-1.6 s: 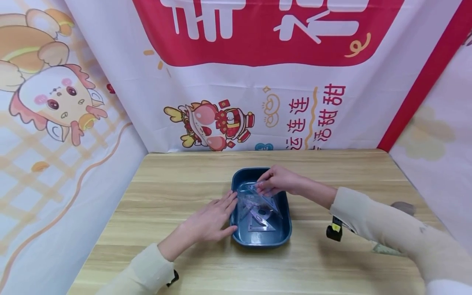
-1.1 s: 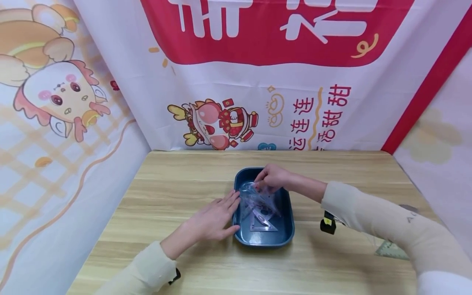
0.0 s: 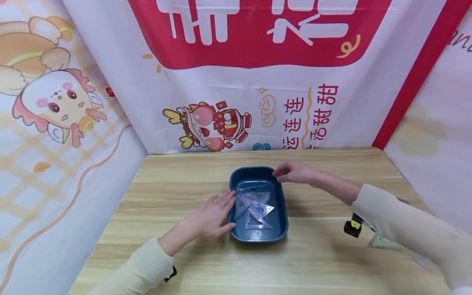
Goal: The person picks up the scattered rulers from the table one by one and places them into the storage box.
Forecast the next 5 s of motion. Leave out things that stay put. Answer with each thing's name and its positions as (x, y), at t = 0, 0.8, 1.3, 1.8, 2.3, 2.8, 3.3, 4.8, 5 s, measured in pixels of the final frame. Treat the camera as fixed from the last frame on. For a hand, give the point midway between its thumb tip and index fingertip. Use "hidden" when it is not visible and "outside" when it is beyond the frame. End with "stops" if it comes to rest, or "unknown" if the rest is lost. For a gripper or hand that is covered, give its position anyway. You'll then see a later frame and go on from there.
large clear triangle ruler: hidden (357, 217) (359, 218) (359, 217) (357, 217) (355, 218) (357, 213) (341, 197) (334, 197)
right hand: (272, 177) (330, 192) (345, 202) (348, 208) (345, 211) (344, 205) (352, 197) (328, 180) (321, 178)

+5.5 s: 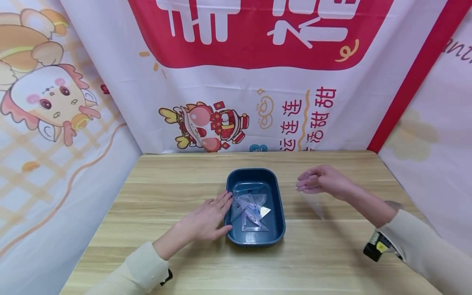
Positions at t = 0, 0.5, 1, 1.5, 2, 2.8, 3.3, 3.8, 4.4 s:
large clear triangle ruler: (313, 199) (292, 198) (272, 197) (260, 196) (250, 193) (247, 195) stops
right hand: (298, 181) (277, 181) (262, 181) (250, 181) (242, 181) (238, 177) (248, 172) (266, 173) (297, 179)

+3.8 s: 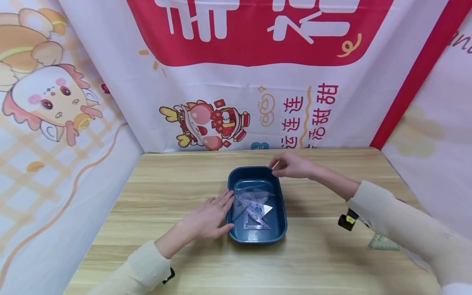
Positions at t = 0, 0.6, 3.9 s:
right hand: (268, 172) (299, 176) (387, 196)

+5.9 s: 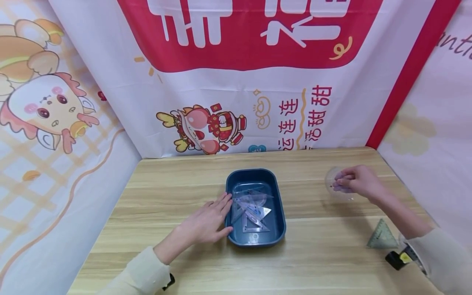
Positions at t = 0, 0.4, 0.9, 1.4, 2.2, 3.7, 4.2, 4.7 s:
clear gray protractor: (339, 182) (323, 183) (304, 183) (290, 186) (267, 191) (255, 201) stops
right hand: (332, 182) (316, 183) (298, 183) (285, 187) (261, 190) (247, 197) (250, 194) (271, 192)

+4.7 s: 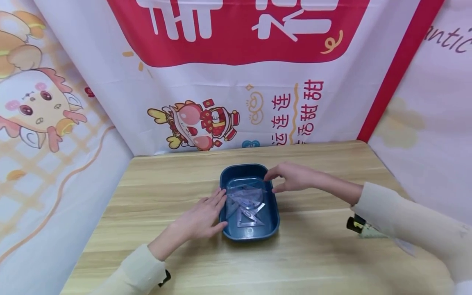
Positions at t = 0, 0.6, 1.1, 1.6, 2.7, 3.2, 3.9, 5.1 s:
green-tinted triangle ruler: (372, 231) (372, 231) (372, 231) (372, 231) (369, 225) (365, 223) (357, 222) (357, 217)
right hand: (264, 186) (300, 186) (324, 196) (345, 212) (366, 226) (359, 224) (354, 222) (353, 220)

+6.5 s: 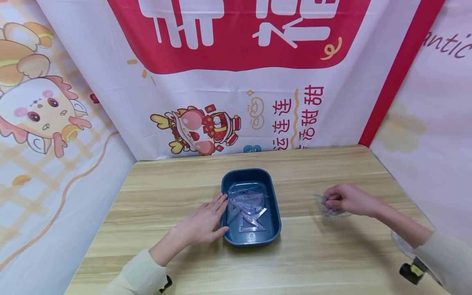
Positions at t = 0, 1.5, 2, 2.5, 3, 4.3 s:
green-tinted triangle ruler: (330, 206) (278, 197) (263, 197) (252, 205) (249, 211) (247, 214)
right hand: (320, 206) (275, 197) (259, 196) (247, 199) (239, 205) (258, 196)

